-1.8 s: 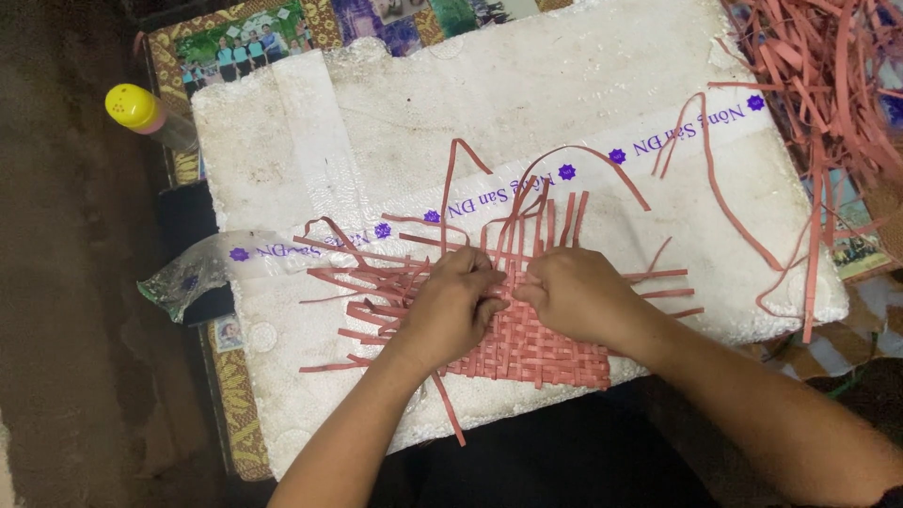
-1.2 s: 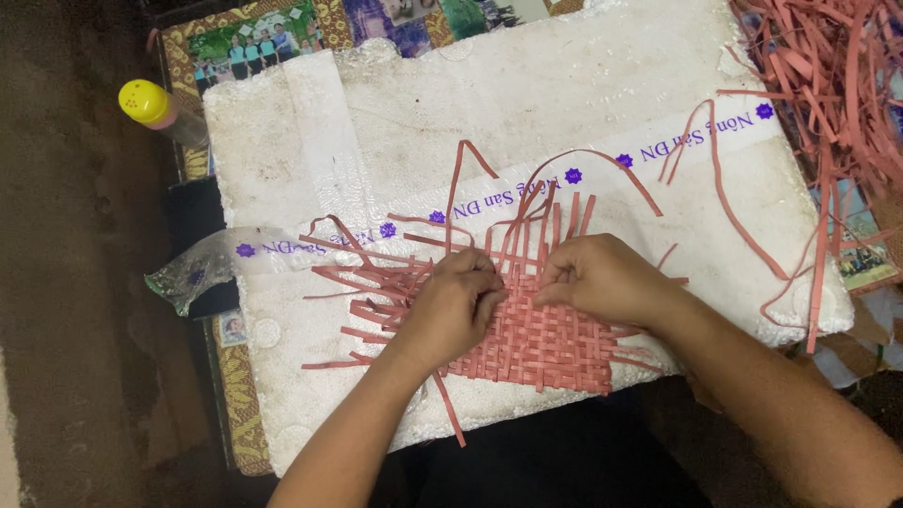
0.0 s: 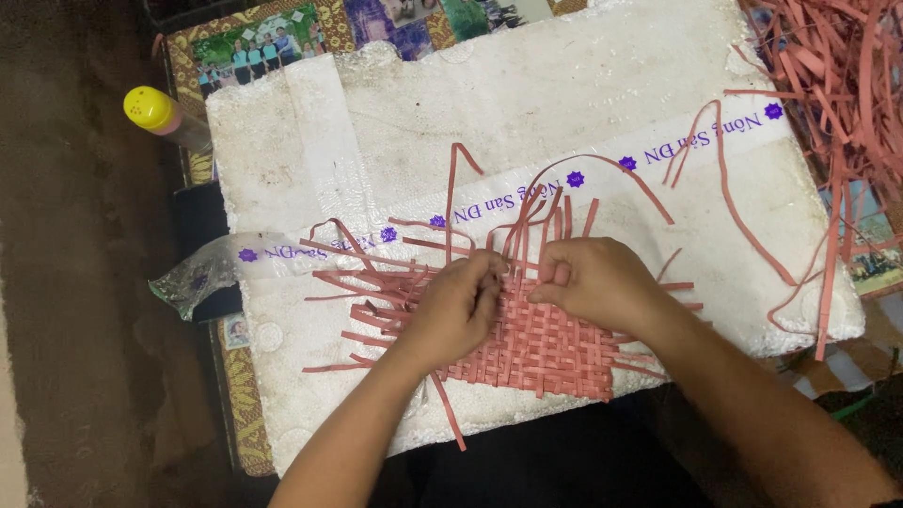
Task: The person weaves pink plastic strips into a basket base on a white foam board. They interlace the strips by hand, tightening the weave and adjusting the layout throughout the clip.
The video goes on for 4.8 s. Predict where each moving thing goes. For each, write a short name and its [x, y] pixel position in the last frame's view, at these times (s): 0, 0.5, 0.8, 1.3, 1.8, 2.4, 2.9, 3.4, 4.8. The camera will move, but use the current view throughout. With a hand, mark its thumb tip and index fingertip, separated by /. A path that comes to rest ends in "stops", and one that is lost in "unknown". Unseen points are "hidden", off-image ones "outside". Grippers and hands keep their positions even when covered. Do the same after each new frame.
left hand: [494, 293]/[504, 278] [475, 264]/[477, 244] [482, 266]/[489, 251] [488, 270]/[493, 255] [486, 261]/[492, 251] [485, 263]/[491, 251] [482, 263]/[488, 253] [489, 284]/[495, 279] [459, 297]/[472, 297]
right hand: [538, 299]/[545, 286] [500, 295]/[490, 281] [509, 301]/[509, 301] [513, 300]/[521, 307] [517, 295]/[528, 300] [520, 298]/[525, 308] [514, 295]/[520, 294] [513, 288]/[523, 302] [511, 321]/[509, 310]

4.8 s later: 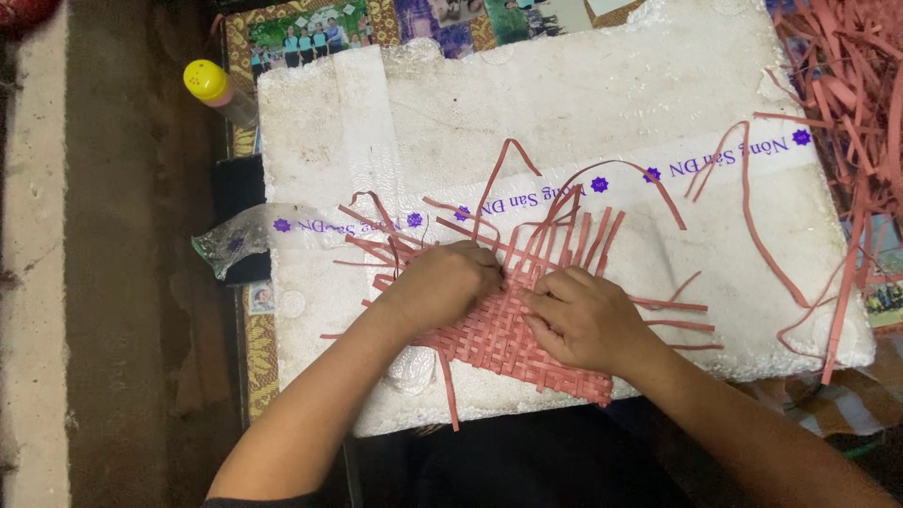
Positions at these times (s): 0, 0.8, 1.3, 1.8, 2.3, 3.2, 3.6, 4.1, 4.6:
woven pink strip basket base: [511, 322] [520, 316] [523, 315] [519, 308] [513, 304] [520, 301] stops
left hand: [479, 288]/[492, 290] [491, 289]/[500, 280] [589, 357]/[581, 303] [582, 347]/[582, 312] [587, 364]/[591, 314] [587, 374]/[580, 324] [586, 376]/[577, 326] [591, 380]/[595, 323] [595, 379]/[596, 325]
right hand: [528, 316]/[527, 306] [548, 311]/[537, 281] [584, 362]/[620, 276] [662, 362]/[671, 348] [656, 330]/[652, 318] [613, 296]/[613, 299] [617, 313]/[617, 324] stops

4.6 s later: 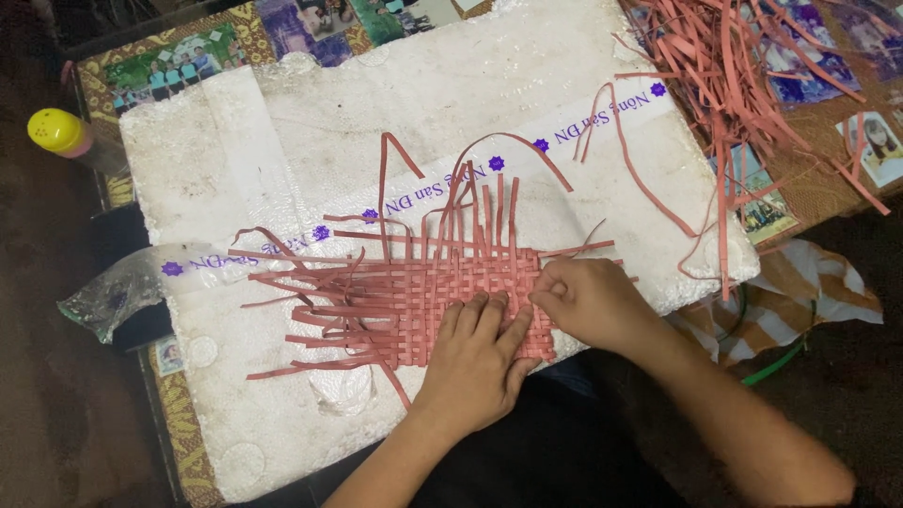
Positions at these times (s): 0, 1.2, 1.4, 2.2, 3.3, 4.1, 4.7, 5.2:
left hand: [537, 360]/[526, 308] [537, 365]/[512, 313] [538, 370]/[517, 314] [534, 370]/[512, 322] [511, 315]/[507, 305] [508, 300]/[503, 308] [508, 300]/[506, 307] [503, 306]/[501, 304]
right hand: [543, 297]/[543, 305] [552, 298]/[538, 295] [547, 298]/[536, 296] [538, 300]/[527, 300] [548, 312]/[559, 309] [552, 299]/[563, 294] [533, 294]/[523, 299] [536, 306]/[539, 315]

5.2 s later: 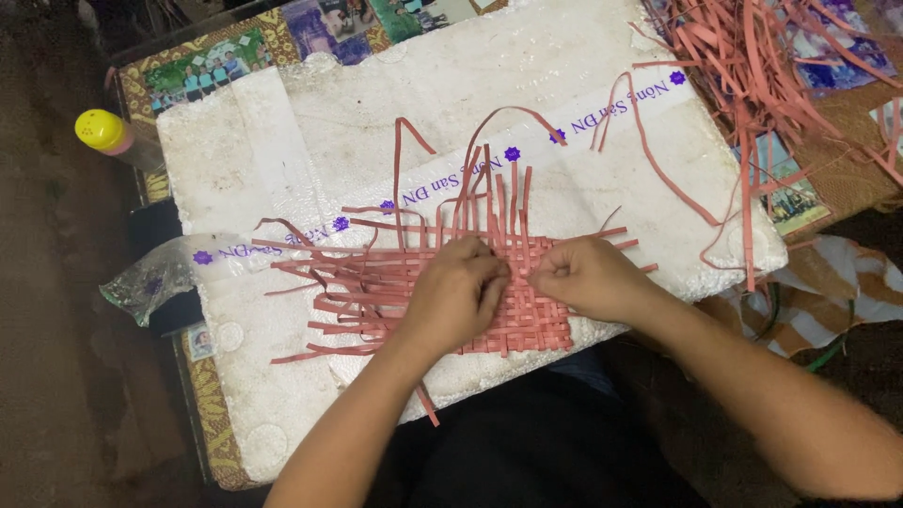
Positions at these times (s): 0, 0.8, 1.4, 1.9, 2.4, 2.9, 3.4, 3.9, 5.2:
left hand: [505, 286]/[504, 284] [518, 308]/[509, 303] [519, 309]/[511, 309] [509, 301]/[510, 293] [509, 297]/[506, 296] [513, 296]/[508, 298] [542, 313]/[537, 271] [515, 294]/[529, 287] [527, 295]/[524, 287]
right hand: [539, 287]/[543, 297] [538, 289]/[556, 300] [543, 275]/[556, 290] [558, 292]/[553, 289] [543, 296]/[550, 289] [624, 261]/[638, 238] [591, 277]/[614, 246] [605, 270]/[599, 257] [560, 279]/[567, 291]

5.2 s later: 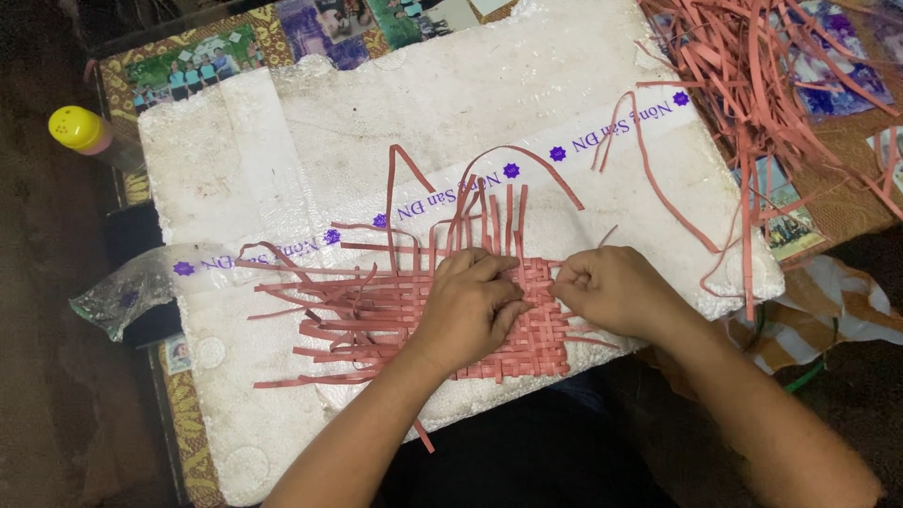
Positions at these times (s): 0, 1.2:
right hand: [558, 292]/[564, 304] [532, 292]/[540, 289]

